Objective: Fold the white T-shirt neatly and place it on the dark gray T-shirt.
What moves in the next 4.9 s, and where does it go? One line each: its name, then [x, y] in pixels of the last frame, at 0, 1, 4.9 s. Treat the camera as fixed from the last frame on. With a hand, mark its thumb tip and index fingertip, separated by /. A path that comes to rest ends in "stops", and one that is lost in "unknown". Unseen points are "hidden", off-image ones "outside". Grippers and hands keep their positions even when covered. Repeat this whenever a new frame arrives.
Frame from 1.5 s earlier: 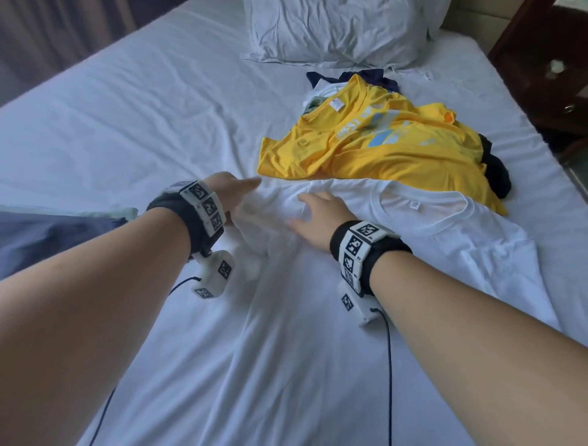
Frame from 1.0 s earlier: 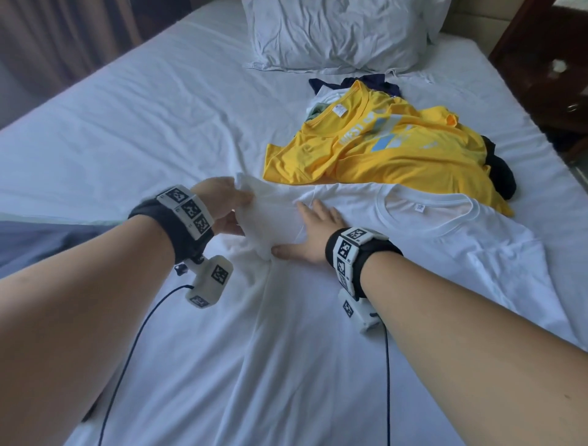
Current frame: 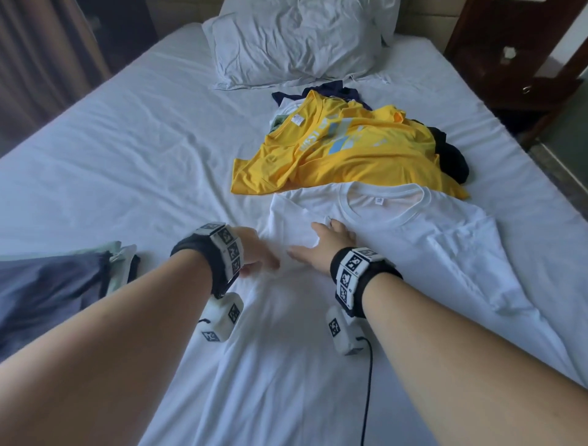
white T-shirt: [367, 322] [367, 325] outside
left hand: [274, 272]/[255, 273] [284, 276]/[268, 269] outside
right hand: [288, 249]/[314, 223] [295, 277]/[329, 228] unknown

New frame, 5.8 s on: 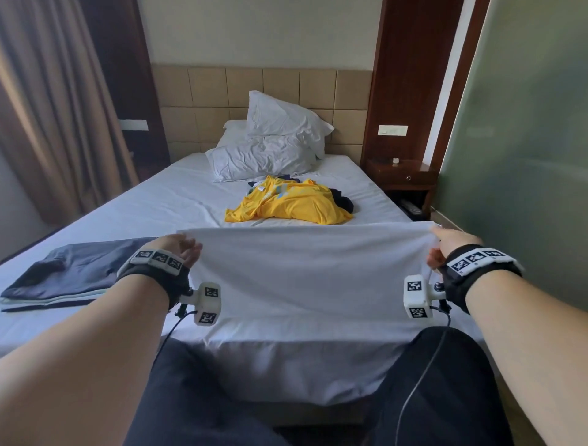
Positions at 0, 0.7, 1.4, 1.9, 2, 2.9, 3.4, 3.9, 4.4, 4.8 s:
white T-shirt: [308, 276] [307, 262] [309, 257] [305, 253] [305, 253] [307, 257] [309, 248] [312, 209] [315, 248] [315, 271]
left hand: [186, 234]/[189, 242] [230, 225]/[232, 226] [245, 218]/[239, 215] [271, 264]/[271, 250] [260, 284]/[266, 257] [260, 285]/[264, 261] [248, 266]/[265, 256] [238, 184]/[243, 187] [242, 202]/[240, 205] [255, 221]/[251, 225]
right hand: [430, 225]/[431, 240] [387, 222]/[386, 223] [362, 212]/[364, 218] [353, 251]/[355, 244] [355, 263]/[357, 252] [368, 283]/[361, 267] [375, 274]/[364, 263] [400, 194]/[396, 199] [394, 213]/[403, 220] [384, 233]/[393, 238]

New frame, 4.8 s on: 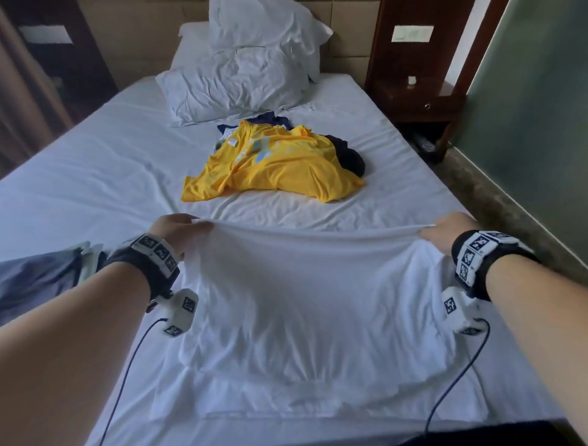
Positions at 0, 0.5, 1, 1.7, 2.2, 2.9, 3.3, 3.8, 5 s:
white T-shirt: [317, 317] [315, 322] [318, 322] [316, 323] [311, 316] [311, 316] [295, 319] [297, 319] [248, 336]
left hand: [216, 228]/[212, 230] [202, 234]/[205, 242] [217, 240]/[215, 241] [210, 237]/[208, 226] [261, 259]/[247, 241] [267, 225]/[267, 224] [322, 272]/[317, 271] [328, 266]/[323, 271] [201, 352]/[202, 343]
right hand: [421, 233]/[434, 239] [421, 233]/[425, 243] [415, 244]/[410, 239] [425, 241]/[422, 236] [326, 269]/[345, 244] [417, 289]/[448, 288] [421, 317]/[443, 333] [425, 309]/[428, 314] [243, 255]/[241, 241]

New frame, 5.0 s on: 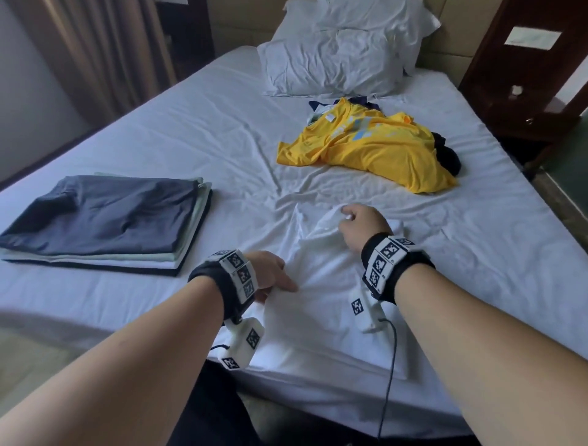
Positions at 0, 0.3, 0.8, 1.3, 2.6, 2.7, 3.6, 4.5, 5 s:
white T-shirt: [326, 294] [324, 301] [324, 298] [340, 262] [386, 302] [386, 303] [177, 198] [116, 205] [112, 209]
left hand: [295, 292]/[291, 286] [286, 292]/[289, 289] [303, 275]/[270, 277] [287, 276]/[284, 261] [322, 312]/[300, 322] [323, 326]/[308, 329] [28, 141]/[59, 149] [17, 229]/[19, 230] [4, 230]/[1, 232]
right hand: [346, 218]/[342, 206] [303, 201]/[302, 199] [312, 211]/[320, 206] [389, 168]/[389, 170] [460, 333]/[473, 341] [460, 339]/[478, 339] [251, 162]/[257, 161] [157, 221]/[168, 223] [167, 236]/[178, 237]

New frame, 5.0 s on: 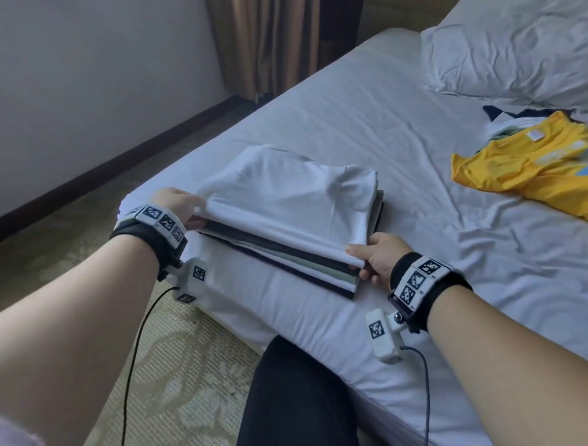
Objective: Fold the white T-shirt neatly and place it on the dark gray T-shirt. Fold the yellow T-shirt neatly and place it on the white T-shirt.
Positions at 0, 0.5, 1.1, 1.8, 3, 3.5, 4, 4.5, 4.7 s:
left hand: [205, 202]/[199, 202] [287, 229]/[267, 195] [288, 238]/[270, 200] [286, 236]/[270, 200] [349, 209]/[330, 173] [531, 276]/[516, 231] [519, 293]/[509, 246] [517, 292]/[508, 251] [516, 293]/[507, 254]
right hand: [345, 247]/[355, 251] [354, 234]/[367, 217] [313, 242]/[315, 209] [317, 230]/[307, 202] [403, 234]/[416, 197] [527, 312]/[554, 284] [537, 311]/[551, 294] [570, 223]/[565, 210] [513, 192]/[517, 176]

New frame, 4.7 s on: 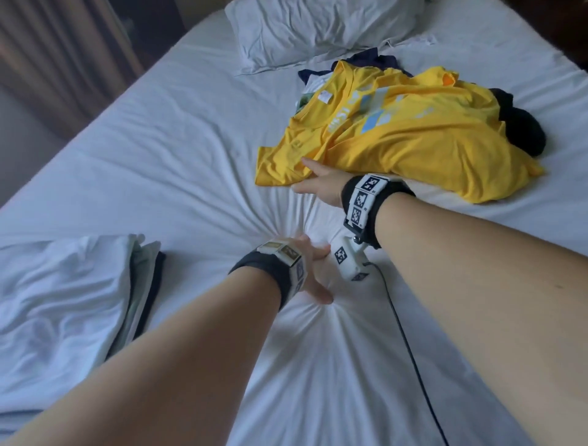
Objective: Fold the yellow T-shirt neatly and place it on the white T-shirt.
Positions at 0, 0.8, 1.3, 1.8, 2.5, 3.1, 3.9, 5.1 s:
yellow T-shirt: [397, 129] outside outside outside outside hidden outside outside
left hand: [330, 303]/[327, 248] outside unknown

